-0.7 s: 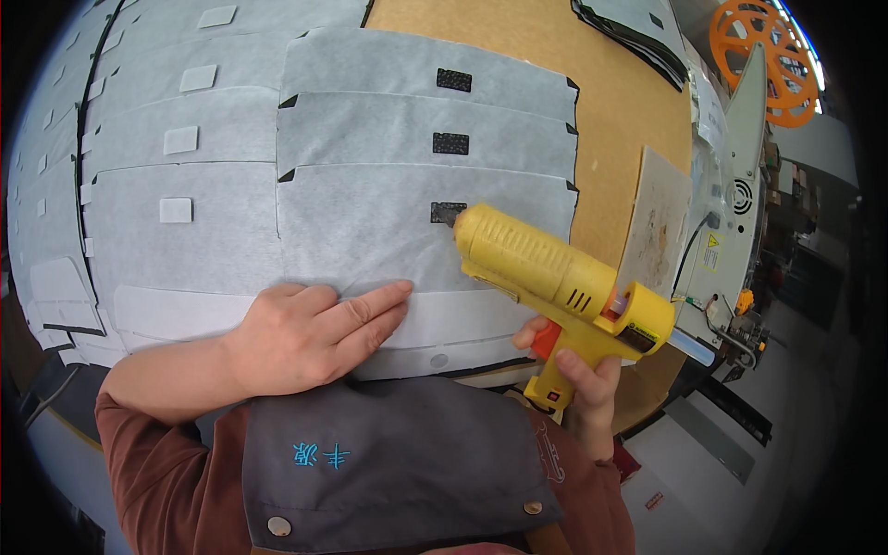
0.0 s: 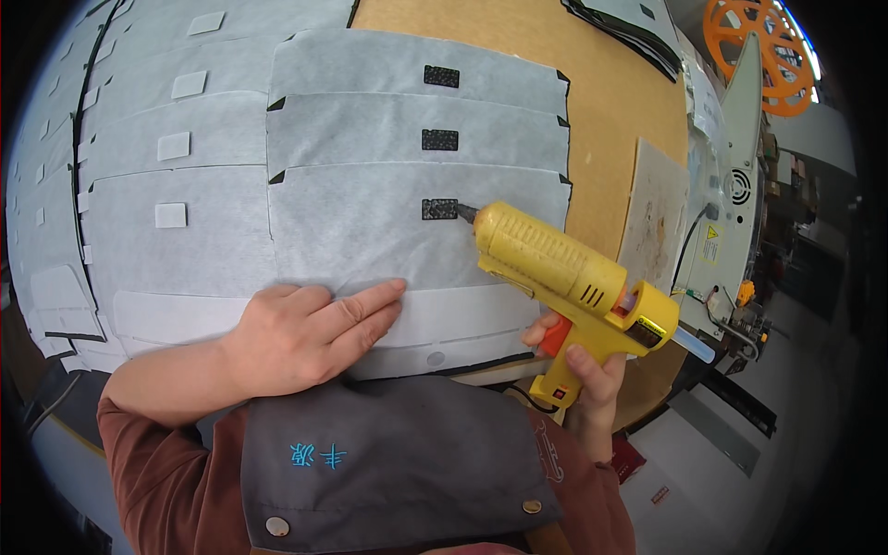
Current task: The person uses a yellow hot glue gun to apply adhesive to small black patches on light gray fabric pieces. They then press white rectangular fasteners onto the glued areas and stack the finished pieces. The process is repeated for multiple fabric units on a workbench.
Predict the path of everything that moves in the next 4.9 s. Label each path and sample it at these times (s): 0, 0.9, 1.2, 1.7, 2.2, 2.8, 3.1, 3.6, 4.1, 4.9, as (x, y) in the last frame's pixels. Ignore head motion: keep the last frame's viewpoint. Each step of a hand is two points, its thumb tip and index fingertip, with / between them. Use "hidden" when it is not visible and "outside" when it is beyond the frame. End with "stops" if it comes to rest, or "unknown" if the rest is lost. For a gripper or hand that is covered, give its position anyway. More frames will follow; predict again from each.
yellow hot glue gun: (576, 283) (576, 279) (575, 288) (555, 294) (569, 297) (555, 284) (573, 283) (573, 282) (571, 294) (557, 277)
right hand: (567, 353)/(563, 293) (564, 349)/(563, 290) (565, 355)/(562, 299) (548, 363)/(548, 298) (559, 362)/(560, 300) (548, 352)/(550, 286) (558, 353)/(561, 290) (562, 351)/(562, 289) (562, 361)/(559, 299) (559, 348)/(544, 288)

